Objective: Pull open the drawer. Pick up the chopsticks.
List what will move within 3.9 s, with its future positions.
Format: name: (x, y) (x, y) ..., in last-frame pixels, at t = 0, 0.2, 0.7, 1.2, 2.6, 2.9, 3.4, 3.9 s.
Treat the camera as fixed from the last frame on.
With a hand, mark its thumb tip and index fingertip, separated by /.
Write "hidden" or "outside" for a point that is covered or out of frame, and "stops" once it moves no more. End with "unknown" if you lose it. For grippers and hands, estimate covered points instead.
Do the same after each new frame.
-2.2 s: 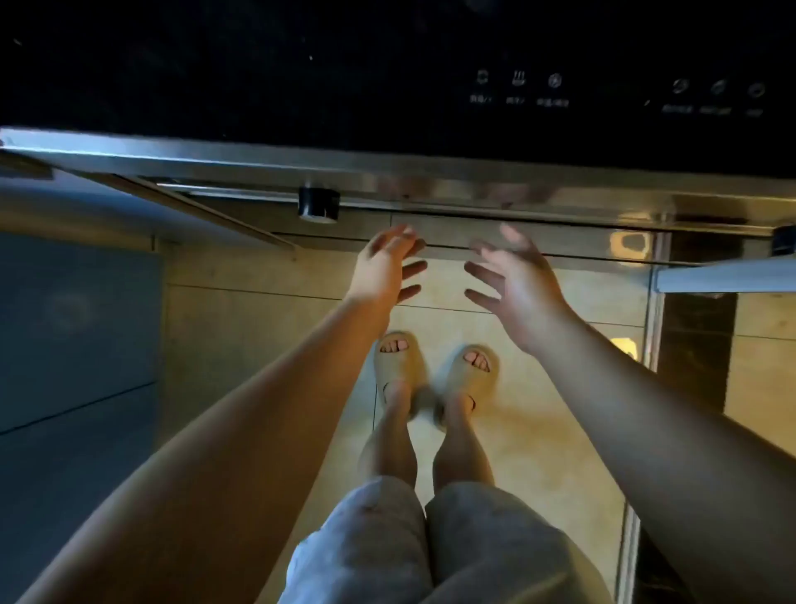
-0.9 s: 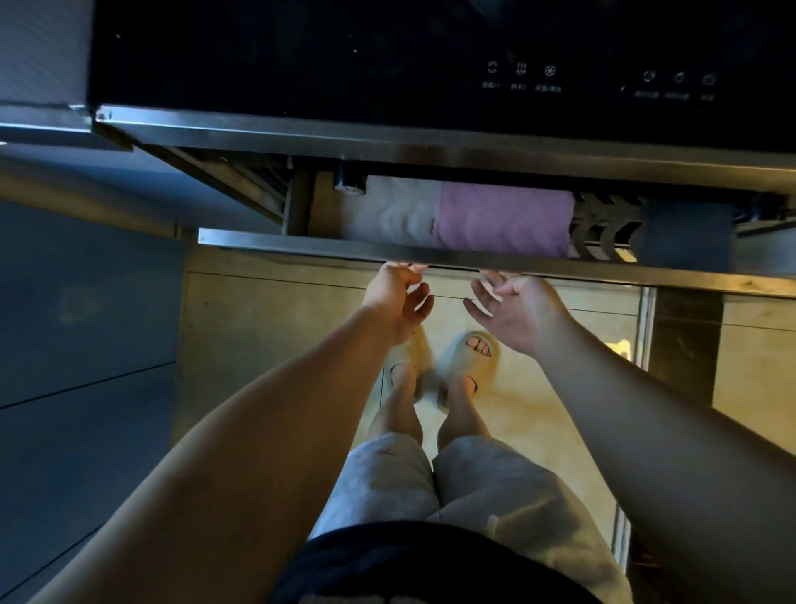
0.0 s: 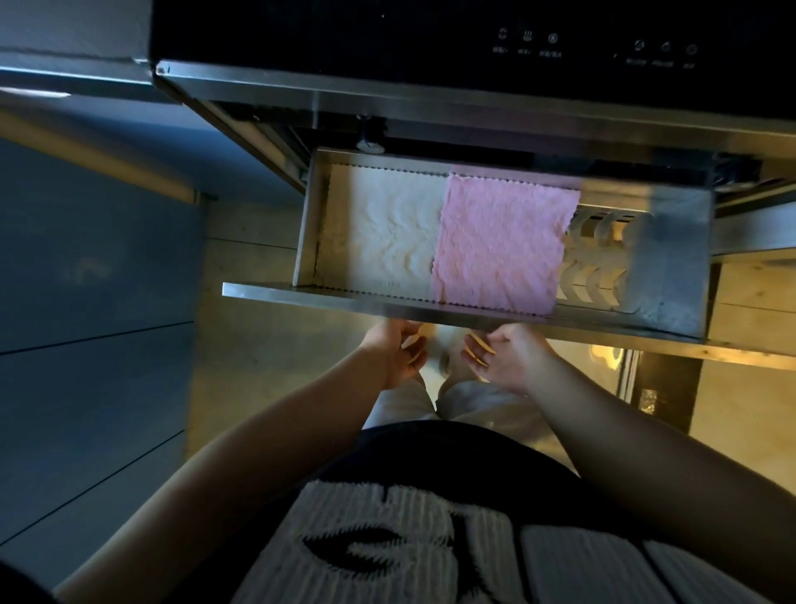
steel drawer lined with cloths: (500, 249) (502, 248) (480, 242) stops
left hand: (415, 334)/(422, 325) (421, 324)/(431, 334) (396, 291)/(372, 261) (208, 449)/(128, 421) outside outside outside outside
right hand: (486, 341)/(471, 331) (482, 324)/(467, 330) (459, 257)/(446, 201) (250, 415)/(180, 349) outside outside outside outside

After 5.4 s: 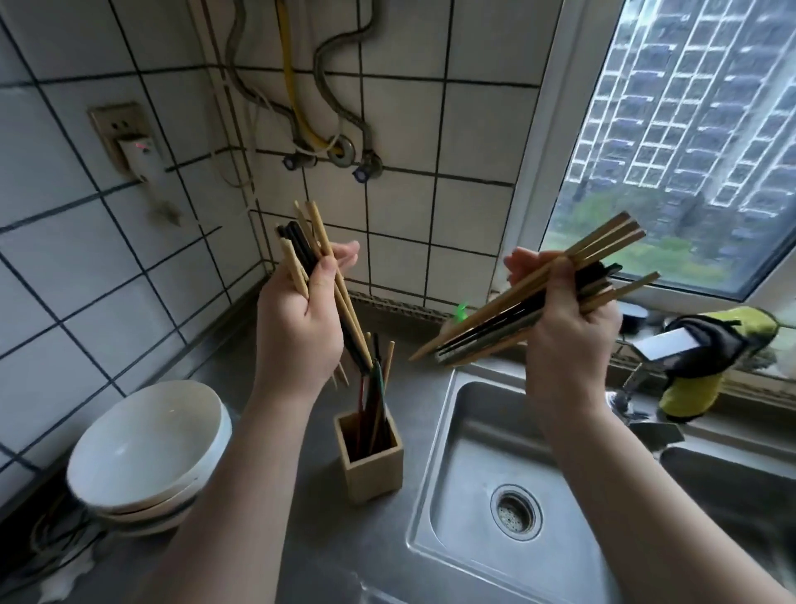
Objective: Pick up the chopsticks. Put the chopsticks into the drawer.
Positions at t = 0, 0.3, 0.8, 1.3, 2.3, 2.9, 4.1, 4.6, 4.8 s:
bunch of wooden and black chopsticks: (326, 293) (497, 353) outside hidden hidden hidden hidden hidden hidden
bunch of wooden, black and blue chopsticks: (535, 303) (747, 408) hidden hidden hidden hidden hidden hidden hidden
left hand: (325, 258)/(350, 253) (506, 324)/(539, 319) outside unknown
right hand: (559, 261)/(534, 258) outside/(745, 359) unknown

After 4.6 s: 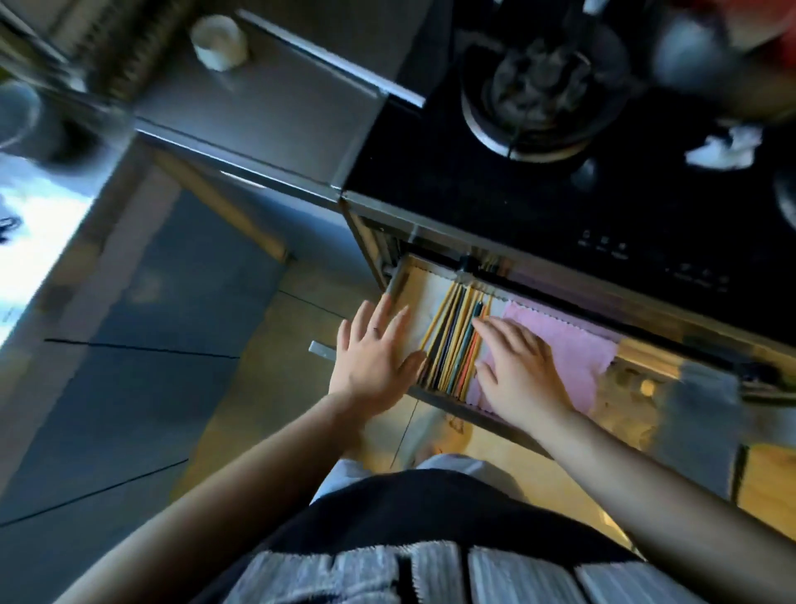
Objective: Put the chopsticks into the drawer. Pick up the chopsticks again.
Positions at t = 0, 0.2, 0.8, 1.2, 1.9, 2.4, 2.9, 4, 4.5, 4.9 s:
left hand: (422, 348)/(407, 301) (373, 356)/(347, 306) outside outside outside outside outside outside outside outside
right hand: (479, 358)/(475, 314) (443, 362)/(432, 312) (8, 501)/outside outside outside outside outside outside outside outside

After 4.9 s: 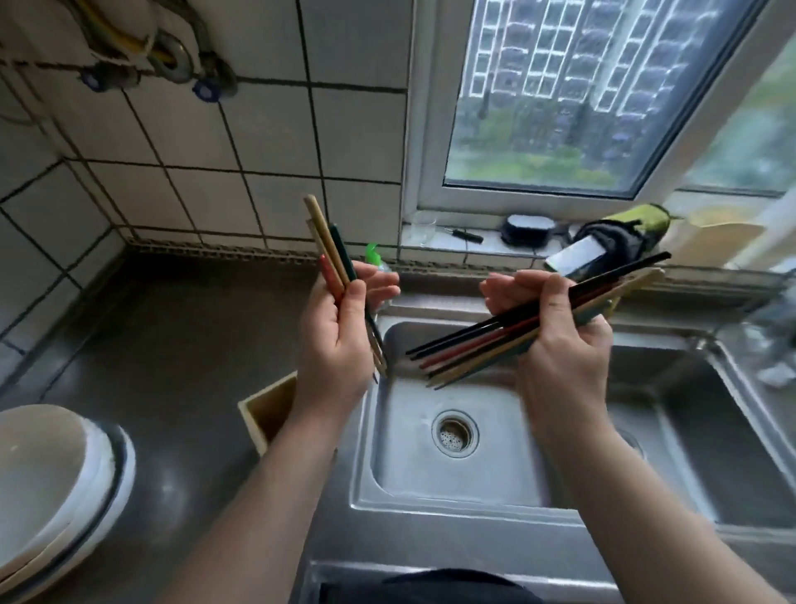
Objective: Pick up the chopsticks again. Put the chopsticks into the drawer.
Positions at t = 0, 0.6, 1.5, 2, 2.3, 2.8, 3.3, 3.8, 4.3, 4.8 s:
bunch of wooden, red and green chopsticks: (345, 286) outside hidden hidden outside outside outside outside stops
bunch of black, red, blue and wooden chopsticks: (535, 324) outside hidden hidden hidden outside outside outside stops
left hand: (354, 282)/(375, 271) outside unknown
right hand: (554, 275)/(514, 278) outside unknown

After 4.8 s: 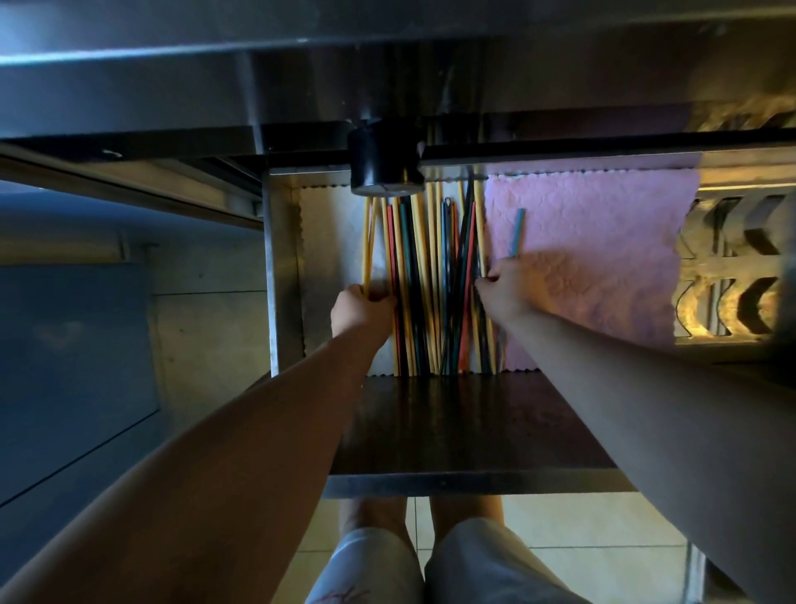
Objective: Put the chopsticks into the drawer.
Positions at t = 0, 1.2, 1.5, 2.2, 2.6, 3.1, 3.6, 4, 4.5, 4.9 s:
bunch of light wooden chopsticks: (369, 276) (394, 272) (396, 273) (372, 280) (393, 276) (397, 277) (416, 279) (421, 274) (390, 281) (369, 284)
small bunch of light wooden chopsticks: (484, 274) (480, 274) (471, 272) (444, 265) (460, 266) (475, 274) (478, 277) (481, 276) (456, 275) (440, 270)
left hand: (389, 297)/(381, 298) (413, 284)/(403, 287) (413, 286)/(406, 293) (388, 287)/(392, 300) (413, 289)/(404, 293) (408, 278)/(403, 284) (432, 281)/(428, 299) (437, 283)/(428, 289) (396, 289)/(402, 293) (378, 291)/(383, 301)
right hand: (480, 274)/(487, 278) (464, 278)/(464, 291) (454, 274)/(451, 277) (428, 270)/(439, 271) (445, 267)/(452, 268) (459, 262)/(462, 277) (456, 276)/(459, 295) (459, 274)/(463, 297) (436, 271)/(440, 276) (428, 279)/(437, 280)

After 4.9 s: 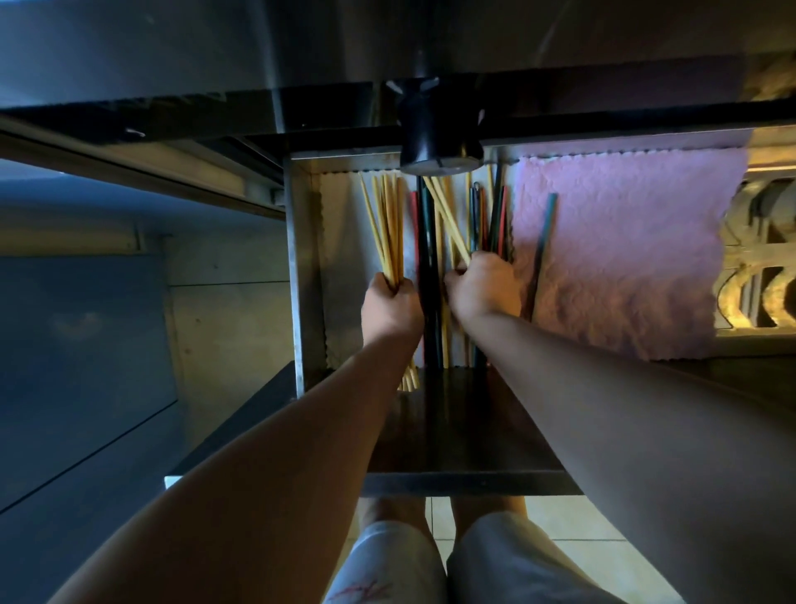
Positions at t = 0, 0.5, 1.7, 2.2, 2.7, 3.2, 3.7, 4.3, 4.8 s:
bunch of light wooden chopsticks: (393, 274) (439, 268) (404, 276) (425, 276) (466, 270) (466, 265) (453, 268) (416, 275) (417, 273)
small bunch of light wooden chopsticks: (466, 259) (494, 266) (465, 263) (501, 265) (554, 261) (540, 264) (519, 264) (514, 259) (548, 267)
left hand: (403, 282)/(408, 291) (453, 275)/(446, 291) (418, 278)/(425, 288) (447, 281)/(449, 292) (485, 277)/(482, 285) (484, 277)/(475, 288) (457, 281)/(464, 290) (432, 274)/(424, 295) (427, 268)/(419, 290)
right hand: (454, 268)/(463, 270) (483, 265)/(493, 267) (461, 268)/(464, 267) (485, 256)/(489, 280) (528, 245)/(521, 277) (516, 259)/(507, 272) (494, 262)/(496, 262) (490, 257)/(504, 261) (522, 253)/(535, 282)

